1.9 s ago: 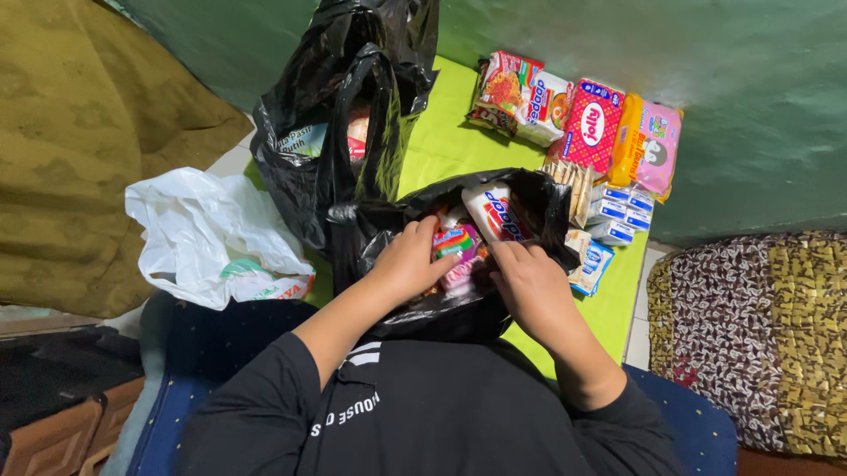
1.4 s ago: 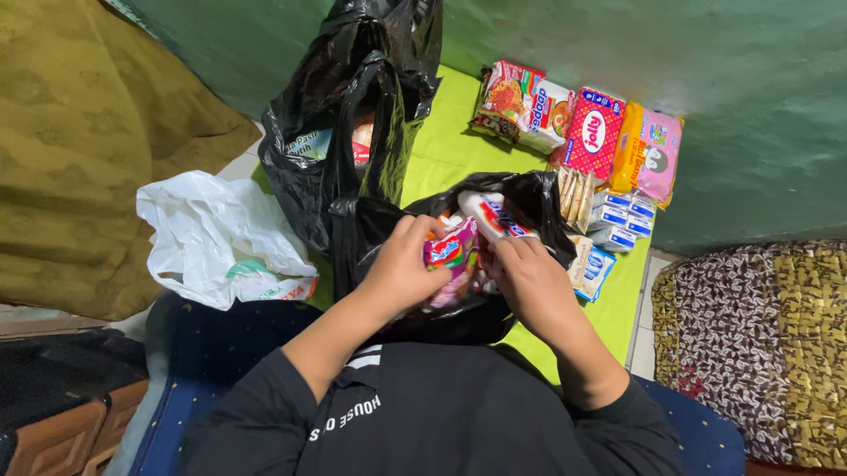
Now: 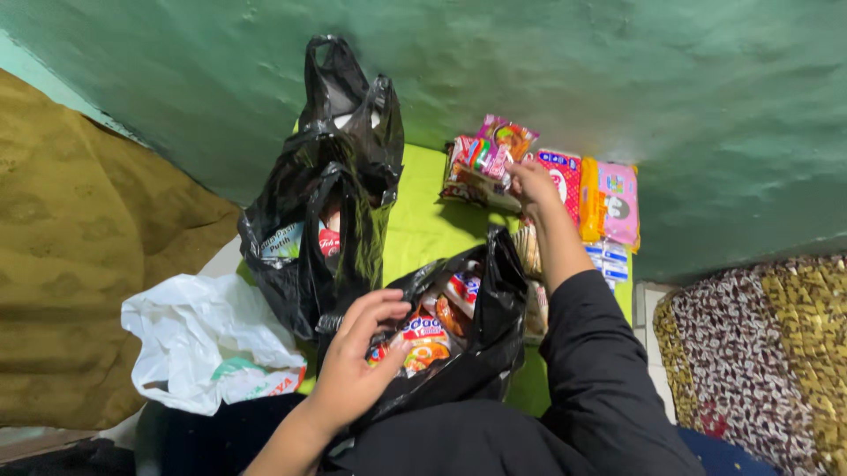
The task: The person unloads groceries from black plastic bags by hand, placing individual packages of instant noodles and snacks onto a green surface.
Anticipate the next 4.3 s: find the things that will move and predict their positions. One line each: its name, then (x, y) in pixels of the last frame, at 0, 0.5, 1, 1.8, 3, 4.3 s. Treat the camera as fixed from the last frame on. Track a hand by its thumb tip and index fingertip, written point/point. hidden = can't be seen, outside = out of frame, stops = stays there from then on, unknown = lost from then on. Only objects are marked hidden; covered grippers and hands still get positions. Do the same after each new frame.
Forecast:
purple Indomie noodle packet: (496, 149) (478, 158) stops
white Sedaap noodle packet: (459, 299) (459, 299) (459, 299) (456, 310) (434, 309) (536, 169)
left hand: (405, 344)/(405, 308) (408, 339)/(410, 305) (412, 342)/(414, 307) (454, 413)/(457, 377) (420, 320)/(421, 295) (422, 353)/(428, 314)
right hand: (505, 164)/(513, 170) (490, 164)/(496, 158) (493, 165)/(503, 166) (452, 326)/(438, 310) (453, 365)/(440, 344) (544, 173)/(556, 177)

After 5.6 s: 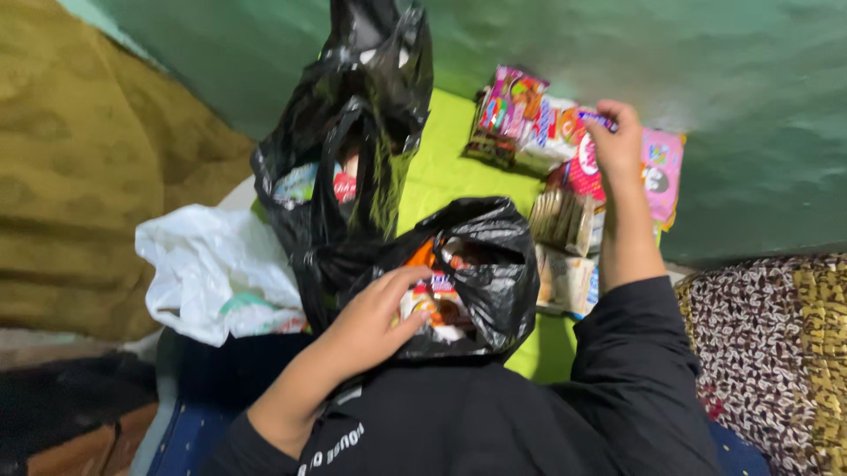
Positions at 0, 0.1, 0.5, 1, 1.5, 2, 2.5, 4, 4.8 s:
orange Sedaap noodle packet: (423, 254) (423, 254) (423, 254) (425, 258) (427, 263) (449, 252) (428, 244) (519, 189) (520, 191)
black plastic bag: (437, 284) (436, 286) (430, 285) (431, 294) (434, 291) (441, 313) (441, 313) (450, 279) (430, 279)
left hand: (423, 317)/(425, 274) (425, 325)/(424, 279) (415, 374)/(417, 360) (404, 380)/(396, 369) (409, 358)/(411, 326) (407, 294)/(354, 224) (405, 281)/(396, 234) (420, 370)/(440, 342) (453, 389)/(470, 345)
right hand: (587, 124)/(596, 110) (580, 133)/(586, 114) (436, 315)/(420, 293) (435, 280)/(420, 255) (430, 273)/(422, 254) (494, 232)/(494, 209) (505, 242)/(504, 208) (525, 193)/(528, 194) (473, 273)/(463, 256)

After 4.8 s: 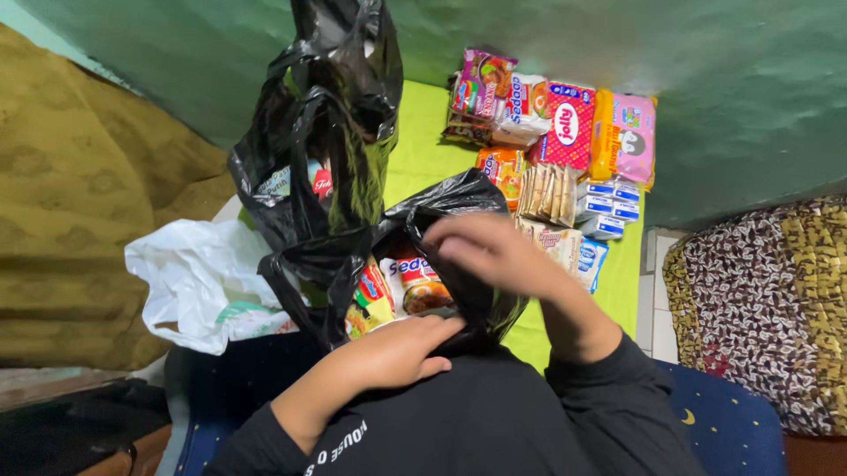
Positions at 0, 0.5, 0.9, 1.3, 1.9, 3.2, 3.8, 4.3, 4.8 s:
white Sedaap noodle packet: hidden (414, 325) (411, 331) (422, 326) (430, 282) (534, 92) (531, 83) stops
black plastic bag: (410, 264) (419, 281) (424, 279) (417, 275) (409, 267) (426, 261) (415, 270) (425, 269) (418, 266)
left hand: (443, 369)/(457, 326) (436, 383)/(462, 340) (431, 384)/(441, 372) (412, 364)/(415, 340) (408, 296)/(403, 245) (422, 313)/(428, 274) (430, 342)/(432, 299) (427, 374)/(431, 360) (403, 317)/(397, 276)
right hand: (447, 252)/(435, 236) (484, 266)/(482, 254) (452, 326)/(439, 302) (434, 342)/(424, 307) (478, 281)/(471, 252) (546, 108)/(544, 106) (533, 112)/(540, 93) (427, 276)/(412, 250) (430, 313)/(405, 267)

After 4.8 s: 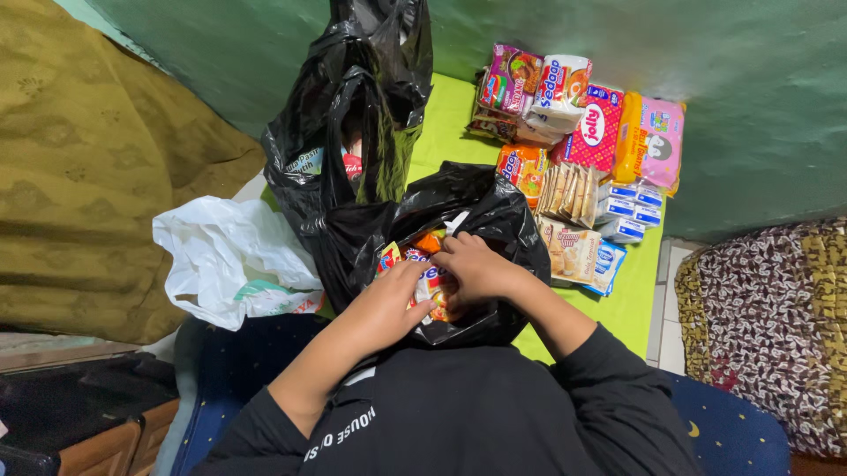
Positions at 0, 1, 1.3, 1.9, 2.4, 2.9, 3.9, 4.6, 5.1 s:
white Sedaap noodle packet: (433, 286) (432, 267) (447, 230) (570, 120) (476, 144) (440, 137) (449, 118) (450, 101) (456, 96)
black plastic bag: (443, 258) (450, 263) (452, 263) (438, 265) (434, 259) (433, 248) (427, 252) (414, 245) (432, 239)
left hand: (430, 306)/(425, 265) (429, 292)/(417, 256) (427, 252)/(412, 207) (458, 350)/(492, 333) (424, 342)/(448, 341) (420, 331)/(451, 321) (421, 336)/(452, 321) (418, 327)/(447, 303) (425, 311)/(439, 280)
right hand: (453, 305)/(430, 259) (488, 285)/(486, 249) (496, 270)/(481, 235) (564, 147)/(595, 125) (483, 163)/(501, 144) (446, 134)/(454, 145) (435, 171)/(426, 137) (440, 131)/(427, 118) (440, 129)/(429, 111)

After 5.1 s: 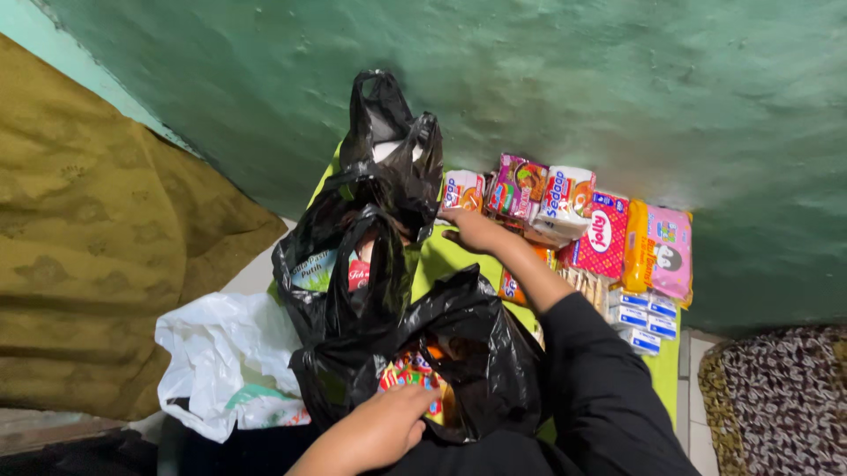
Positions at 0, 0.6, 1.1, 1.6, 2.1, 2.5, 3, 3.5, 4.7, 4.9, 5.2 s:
yellow Indomie noodle packet: (394, 378) (394, 378) (387, 380) (413, 387) (456, 362) (560, 239) (495, 250) (493, 247) (484, 269) stops
black plastic bag: (430, 364) (430, 378) (427, 384) (420, 440) (420, 440) (430, 407) (435, 384) (433, 385) (426, 396) stops
left hand: (421, 428)/(437, 393) (416, 440)/(418, 431) (420, 462)/(419, 451) (413, 413)/(415, 367) (441, 389)/(426, 328) outside/(491, 392) outside/(490, 436) (447, 461)/(463, 413) (395, 409)/(404, 388) (397, 410)/(404, 386) (402, 414)/(410, 373)
right hand: (448, 227)/(438, 208) (464, 376)/(446, 356) (390, 375)/(405, 354) (419, 392)/(424, 356) (479, 379)/(482, 334) (564, 265)/(592, 248) (496, 264)/(518, 259) (492, 264)/(495, 247) (427, 388)/(435, 354) (427, 393)/(433, 355) (431, 397)/(440, 361)

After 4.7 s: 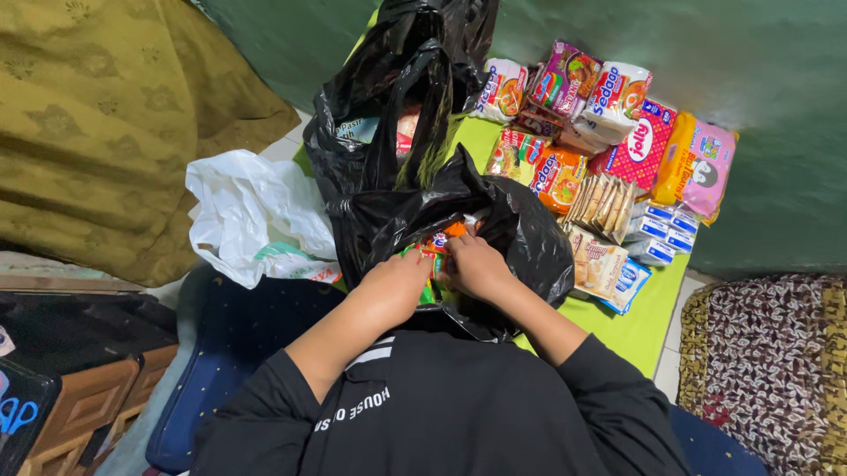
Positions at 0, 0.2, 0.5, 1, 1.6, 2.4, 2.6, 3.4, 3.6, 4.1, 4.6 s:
yellow Indomie noodle packet: (434, 264) (436, 266) (443, 267) (471, 257) (511, 218) (516, 159) (513, 162) (522, 154) stops
green Indomie Soto Mie packet: (426, 294) (426, 294) (426, 294) (426, 294) (426, 294) (440, 283) (436, 291) (436, 282) (440, 282) (455, 274) (461, 259)
black plastic bag: (453, 249) (453, 249) (453, 249) (453, 249) (453, 249) (453, 249) (453, 249) (453, 249) (453, 249) (456, 255) (465, 267)
left hand: (412, 285)/(422, 268) (414, 287)/(422, 266) (418, 291)/(429, 254) (456, 271)/(428, 202) (450, 240)/(453, 212) (413, 281)/(428, 272) (404, 283)/(405, 282) (417, 278)/(436, 261) (426, 274)/(438, 264) (429, 278)/(432, 264) (439, 245)/(433, 216)
right hand: (440, 277)/(451, 247) (440, 281)/(449, 247) (445, 283)/(456, 252) (489, 261)/(499, 228) (522, 253)/(528, 204) (521, 173)/(529, 172) (516, 172)/(520, 172) (605, 191)/(614, 173) (561, 240)/(563, 220) (501, 279)/(495, 259) (529, 255)/(536, 221)

